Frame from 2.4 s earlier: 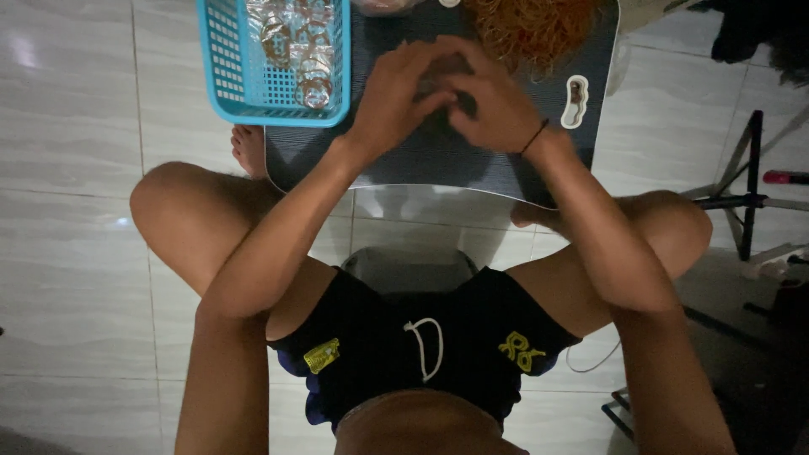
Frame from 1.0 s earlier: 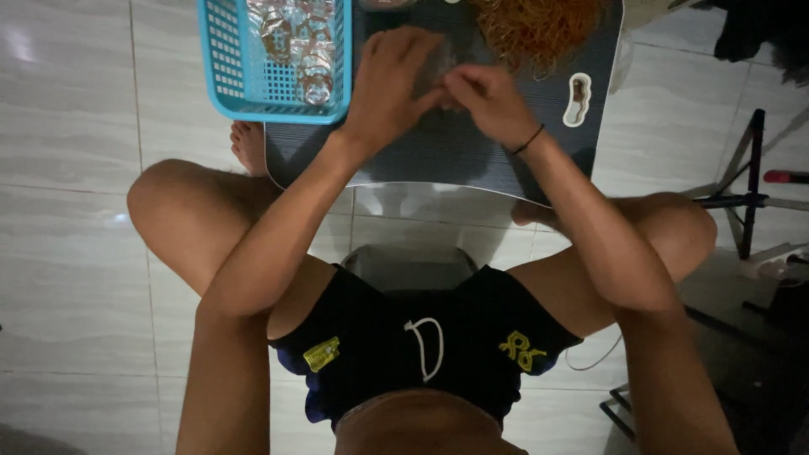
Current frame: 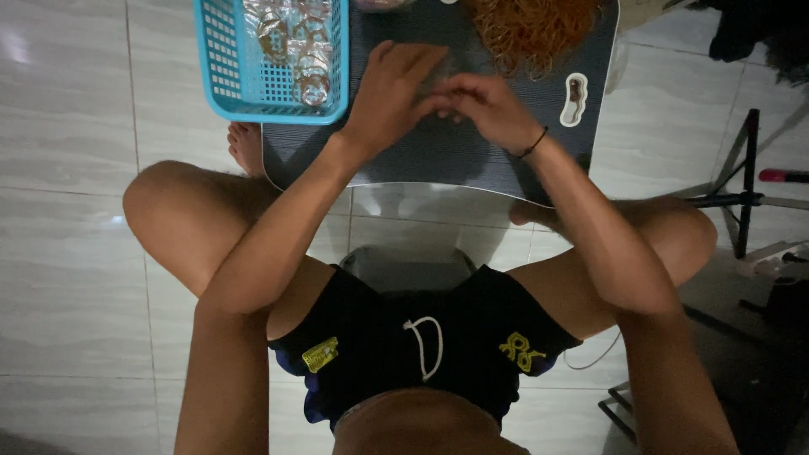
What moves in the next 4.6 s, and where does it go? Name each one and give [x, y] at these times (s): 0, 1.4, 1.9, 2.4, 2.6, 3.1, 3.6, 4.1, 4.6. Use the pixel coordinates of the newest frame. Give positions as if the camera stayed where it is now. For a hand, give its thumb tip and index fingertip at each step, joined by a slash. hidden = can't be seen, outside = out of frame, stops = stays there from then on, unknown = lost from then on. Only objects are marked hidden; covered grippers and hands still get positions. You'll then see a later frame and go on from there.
small clear plastic zip bag: [439, 73] [434, 74] [435, 74] [445, 84] [446, 85] [437, 78] [431, 71] [431, 65] [426, 62]
left hand: [443, 99]/[445, 51] [441, 97]/[441, 52] [442, 96]/[442, 50] [443, 105]/[450, 63] [444, 105]/[450, 62] [445, 91]/[442, 53] [448, 88]/[442, 44] [441, 83]/[435, 42] [434, 77]/[429, 38]
right hand: [448, 100]/[430, 96] [471, 128]/[473, 133] [493, 76]/[492, 75] [469, 88]/[471, 90] [459, 86]/[462, 88] [454, 75]/[438, 70] [463, 84]/[442, 78] [472, 70]/[454, 60] [434, 113]/[429, 95]

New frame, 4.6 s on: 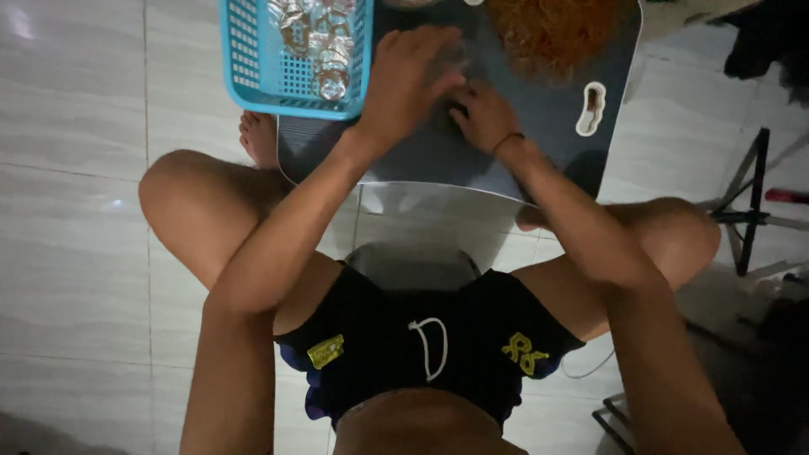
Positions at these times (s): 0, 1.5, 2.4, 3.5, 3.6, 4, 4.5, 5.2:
small clear plastic zip bag: [453, 59] [457, 60] [456, 65] [471, 77] [470, 77] [469, 80] [466, 70] [469, 64]
left hand: [459, 75]/[459, 35] [464, 80]/[465, 37] [461, 87]/[464, 43] [472, 101]/[483, 55] [471, 99]/[480, 53] [478, 102]/[485, 60] [477, 89]/[488, 49] [480, 86]/[486, 41]
right hand: [452, 112]/[448, 93] [482, 92]/[476, 89] [496, 94]/[497, 98] [498, 85]/[500, 81] [496, 82]/[500, 79] [483, 85]/[488, 88] [501, 88]/[471, 67] [489, 96]/[471, 70]

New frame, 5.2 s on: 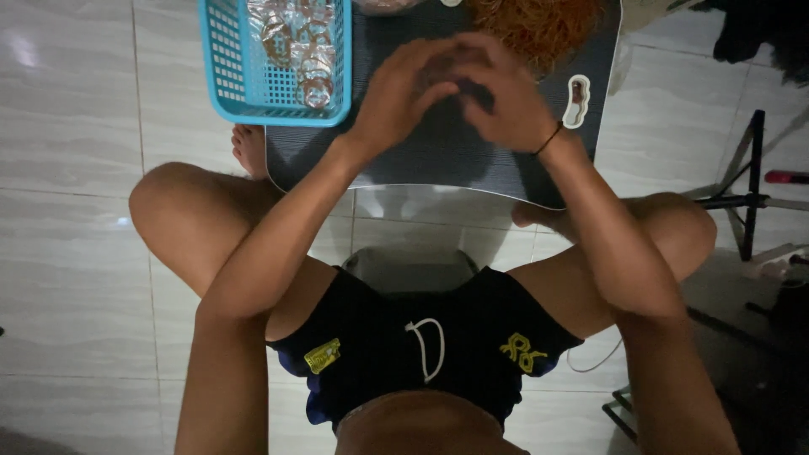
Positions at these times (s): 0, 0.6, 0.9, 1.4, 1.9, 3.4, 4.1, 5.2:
small clear plastic zip bag: [441, 70] [428, 54] [431, 58] [435, 60] [439, 66] [442, 78] [442, 71] [429, 59]
left hand: [454, 89]/[455, 46] [438, 76]/[433, 33] [440, 81]/[437, 35] [442, 83]/[442, 39] [446, 88]/[445, 46] [446, 100]/[450, 55] [445, 91]/[448, 48] [433, 78]/[431, 35]
right hand: [464, 99]/[443, 74] [439, 106]/[444, 104] [438, 108]/[439, 113] [460, 96]/[454, 96] [467, 121]/[477, 94] [464, 71]/[471, 77] [491, 71]/[462, 62] [445, 132]/[452, 113]

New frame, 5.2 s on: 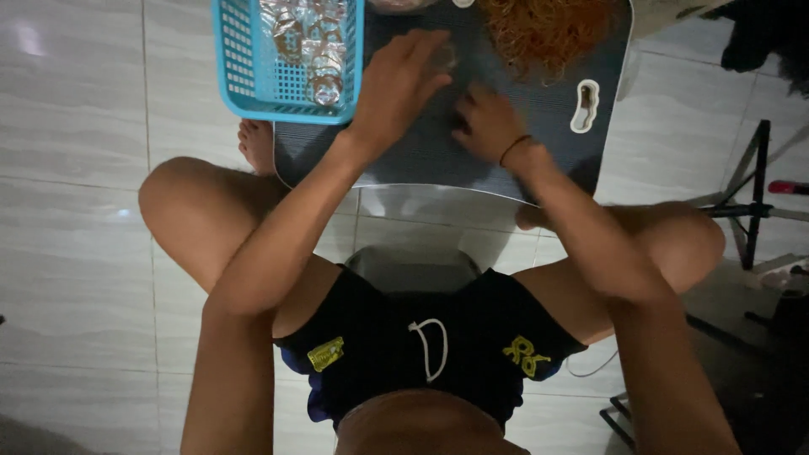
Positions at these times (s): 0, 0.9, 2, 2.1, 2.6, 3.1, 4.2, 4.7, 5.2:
small clear plastic zip bag: [442, 58] [443, 63] [454, 80] [454, 80] [453, 69] [453, 68] [436, 37] [432, 38] [437, 48]
left hand: [446, 78]/[446, 35] [447, 83]/[449, 42] [461, 96]/[468, 56] [467, 95]/[471, 61] [457, 90]/[462, 45] [463, 88]/[463, 43] [441, 55]/[436, 8] [439, 56]/[433, 13] [436, 66]/[439, 23]
right hand: [454, 133]/[461, 113] [482, 109]/[478, 110] [473, 81]/[467, 85] [469, 75]/[466, 88] [495, 70]/[472, 63] [485, 79]/[469, 74] [436, 138]/[447, 112] [444, 114]/[445, 129] [488, 51]/[490, 58]

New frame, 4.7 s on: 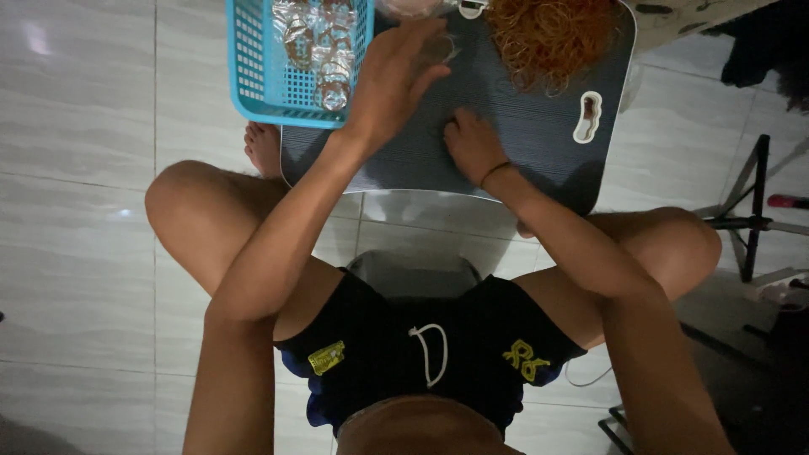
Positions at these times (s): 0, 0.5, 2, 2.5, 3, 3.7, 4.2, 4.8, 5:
small clear plastic zip bag: [441, 49] [445, 59] [459, 79] [459, 78] [477, 72] [470, 80] [461, 98] [456, 98] [454, 99]
left hand: [448, 67]/[443, 26] [444, 77]/[448, 35] [466, 97]/[470, 55] [472, 99]/[477, 55] [468, 98]/[480, 74] [452, 71]/[459, 69] [464, 93]/[467, 82] [456, 73]/[472, 76] [458, 74]/[472, 85]
right hand: [450, 123]/[451, 138] [496, 64]/[498, 70] [498, 95]/[476, 77] [475, 93]/[478, 88] [479, 81]/[479, 77] [493, 74]/[494, 62] [481, 88]/[480, 73] [478, 89]/[478, 72] [466, 103]/[456, 93]

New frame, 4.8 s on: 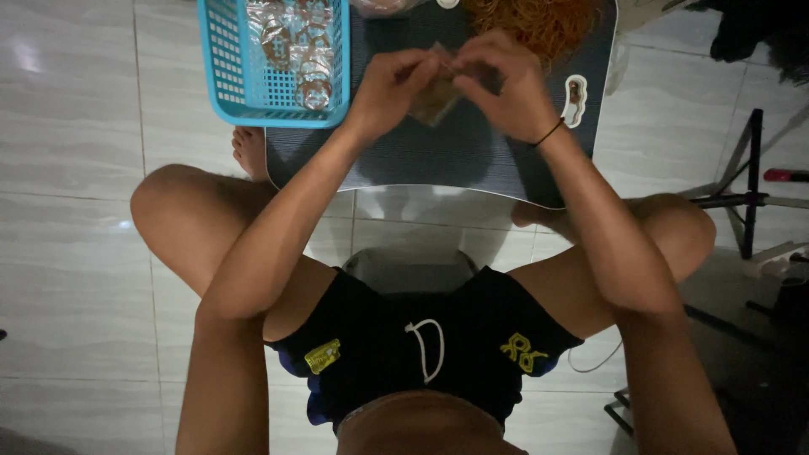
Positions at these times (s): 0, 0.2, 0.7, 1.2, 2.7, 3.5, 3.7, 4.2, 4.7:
small clear plastic zip bag: [435, 91] [433, 92] [433, 92] [440, 82] [449, 79] [450, 84] [451, 87] [449, 90] [445, 82]
left hand: [432, 66]/[449, 68] [434, 67]/[449, 77] [435, 71]/[454, 74] [441, 79]/[449, 62] [429, 52]/[430, 50] [434, 59]/[441, 59] [440, 62]/[447, 60] [442, 67]/[449, 61] [434, 52]/[441, 51]
right hand: [457, 81]/[455, 63] [445, 96]/[435, 86] [441, 102]/[431, 81] [466, 66]/[464, 69] [476, 50]/[472, 49] [470, 58]/[462, 61] [467, 59]/[462, 62] [458, 66]/[457, 68] [454, 78]/[453, 63]

